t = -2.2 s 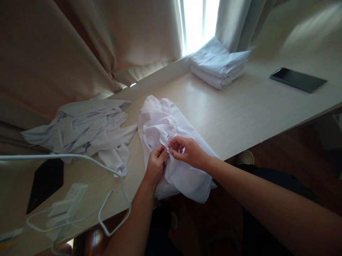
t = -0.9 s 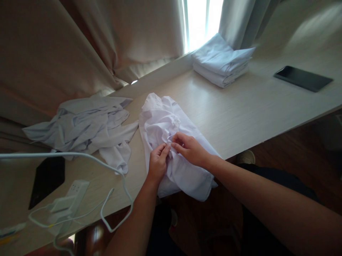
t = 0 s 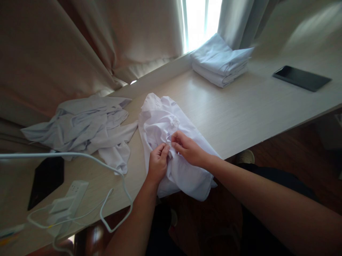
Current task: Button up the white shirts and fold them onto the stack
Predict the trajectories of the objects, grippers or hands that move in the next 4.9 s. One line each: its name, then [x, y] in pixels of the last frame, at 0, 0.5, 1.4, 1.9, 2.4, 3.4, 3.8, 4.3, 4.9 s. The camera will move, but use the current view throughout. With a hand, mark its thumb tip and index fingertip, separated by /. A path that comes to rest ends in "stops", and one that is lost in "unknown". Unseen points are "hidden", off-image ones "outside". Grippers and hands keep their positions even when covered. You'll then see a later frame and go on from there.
left hand: [171, 146]/[172, 153] [165, 145]/[165, 149] [163, 144]/[164, 147] [169, 153]/[167, 160] [173, 150]/[174, 153] [176, 143]/[177, 148] [172, 145]/[172, 150] [174, 149]/[173, 149] [167, 149]/[167, 147]
right hand: [173, 144]/[174, 144] [169, 146]/[175, 153] [172, 143]/[177, 150] [182, 125]/[185, 133] [180, 125]/[184, 135] [179, 148]/[185, 150] [179, 143]/[186, 144] [175, 146]/[178, 148] [175, 147]/[178, 149]

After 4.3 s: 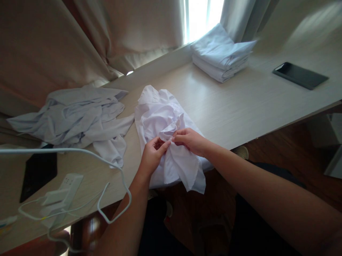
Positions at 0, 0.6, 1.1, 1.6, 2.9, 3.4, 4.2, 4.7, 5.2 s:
left hand: [170, 143]/[169, 143] [164, 142]/[164, 141] [166, 142]/[169, 137] [167, 141]/[168, 141] [167, 141]/[163, 148] [167, 141]/[166, 145] [167, 141]/[165, 145] [168, 141]/[167, 142] [168, 140]/[167, 143]

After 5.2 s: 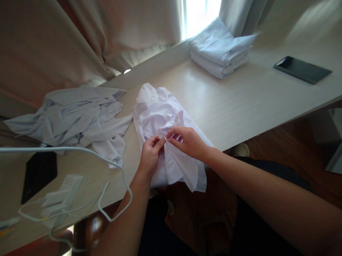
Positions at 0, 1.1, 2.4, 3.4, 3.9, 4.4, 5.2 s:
left hand: [166, 139]/[166, 142] [165, 140]/[168, 135] stops

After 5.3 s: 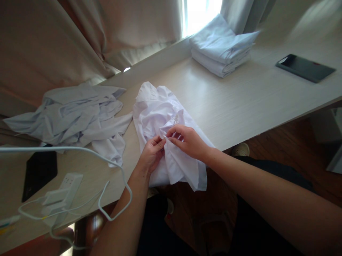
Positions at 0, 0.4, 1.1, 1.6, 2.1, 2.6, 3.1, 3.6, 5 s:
left hand: [168, 140]/[170, 135] [168, 140]/[170, 136] [168, 140]/[171, 135] [169, 142]/[171, 136] [170, 142]/[173, 140] [170, 141]/[172, 142] [170, 141]/[170, 144] [169, 141]/[169, 146] [165, 136]/[166, 142]
right hand: [171, 139]/[168, 138] [170, 139]/[168, 138] [171, 140]/[169, 139] [172, 142]/[169, 139] [175, 143]/[172, 140] [175, 143]/[173, 141] [174, 143]/[172, 142] [174, 144]/[171, 141] [172, 138]/[177, 142]

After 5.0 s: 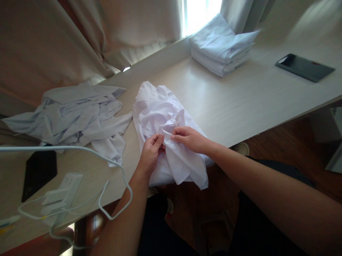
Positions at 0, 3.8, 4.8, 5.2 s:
white button-up shirt: [167, 132] [161, 136] [165, 137] [169, 134]
left hand: [165, 136]/[166, 142] [166, 174]/[179, 179] [185, 148]/[187, 149] [181, 146]/[180, 148]
right hand: [172, 138]/[177, 142] [167, 138]/[174, 143] [196, 140]/[200, 142] [190, 124]/[194, 128]

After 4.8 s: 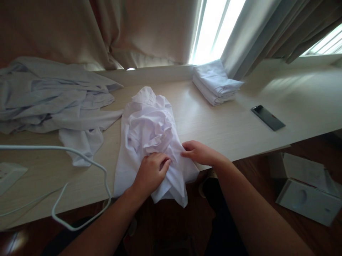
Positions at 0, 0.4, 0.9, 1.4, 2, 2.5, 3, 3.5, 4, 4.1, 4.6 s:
white button-up shirt: [153, 145] [158, 144] [159, 143] [158, 147] [162, 150] [165, 148] [161, 148] [154, 148] stops
left hand: [170, 161]/[172, 162] [167, 158]/[165, 160] [180, 179]/[177, 171] [154, 167]/[162, 155] [139, 160]/[145, 158] [173, 166]/[171, 160] [165, 150]/[167, 147] [142, 145]/[143, 147] [137, 146]/[145, 140] [142, 147]/[147, 140] [153, 156]/[154, 148]
right hand: [182, 155]/[185, 158] [181, 140]/[183, 143] [177, 141]/[182, 139] [181, 145]/[187, 140] [200, 126]/[200, 135] [201, 122]/[196, 117] unknown

